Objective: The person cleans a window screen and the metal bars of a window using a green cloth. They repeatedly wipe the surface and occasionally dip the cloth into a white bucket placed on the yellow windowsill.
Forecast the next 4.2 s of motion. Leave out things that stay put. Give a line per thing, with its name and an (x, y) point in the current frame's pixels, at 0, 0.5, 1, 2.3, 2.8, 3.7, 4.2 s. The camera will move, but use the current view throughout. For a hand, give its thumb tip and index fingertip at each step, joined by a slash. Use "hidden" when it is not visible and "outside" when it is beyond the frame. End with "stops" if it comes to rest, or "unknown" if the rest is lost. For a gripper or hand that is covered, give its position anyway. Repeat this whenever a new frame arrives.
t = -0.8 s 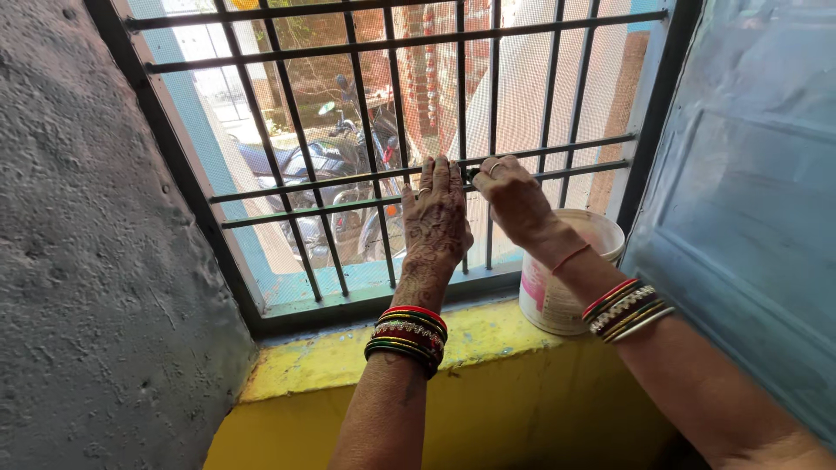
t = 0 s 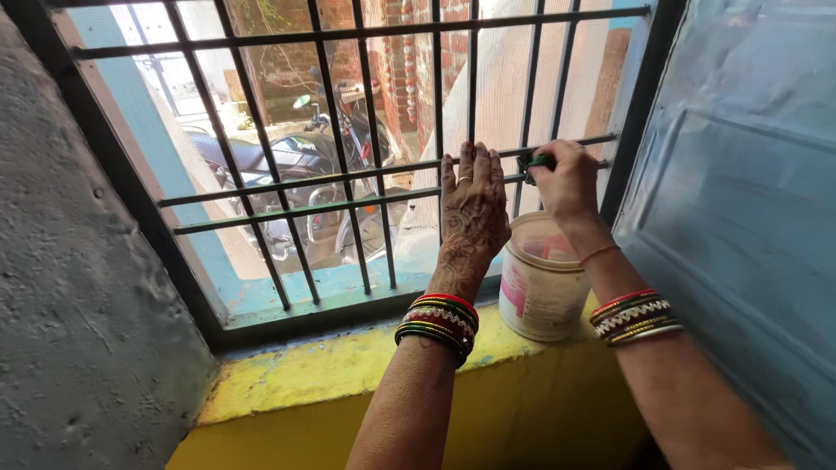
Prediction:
green cloth: (533, 162) (550, 159) (529, 169) (541, 158) (521, 170) (546, 165) (560, 163)
left hand: (492, 197)/(488, 150) (488, 203)/(486, 149) (489, 208)/(483, 148) (454, 228)/(467, 166) (434, 244)/(440, 187) (455, 252)/(439, 187) (447, 254)/(435, 187)
right hand: (532, 167)/(538, 155) (569, 158)/(563, 146) (534, 173)/(535, 156) (548, 164)/(546, 150) (548, 171)/(528, 174) (588, 167)/(584, 163) (575, 168)/(562, 167)

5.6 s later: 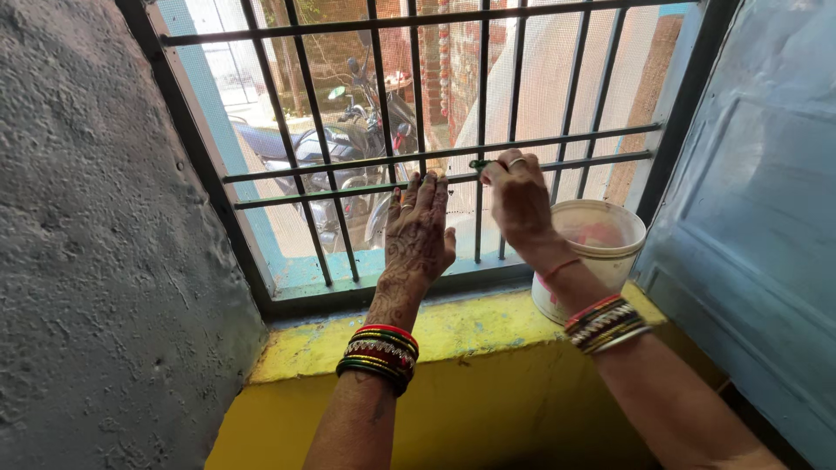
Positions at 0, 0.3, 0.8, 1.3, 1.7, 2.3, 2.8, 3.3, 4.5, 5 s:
green cloth: (482, 167) (453, 174) (478, 159) (504, 143) (499, 161) (489, 175) (524, 179) hidden hidden (584, 219)
left hand: (449, 232)/(439, 177) (439, 227)/(443, 176) (443, 232)/(441, 179) (447, 231)/(439, 178) (447, 232)/(440, 180) (454, 233)/(441, 178) (457, 229)/(440, 178) (569, 230)/(541, 210) (562, 221)/(531, 201) (549, 222)/(521, 213)
right hand: (493, 180)/(484, 176) (466, 187)/(456, 182) (476, 152)/(460, 145) (507, 155)/(500, 145) (505, 174)/(501, 159) (489, 184)/(487, 173) (534, 180)/(516, 176) (579, 247)/(570, 241) (546, 226)/(541, 236) (570, 208)/(567, 203)

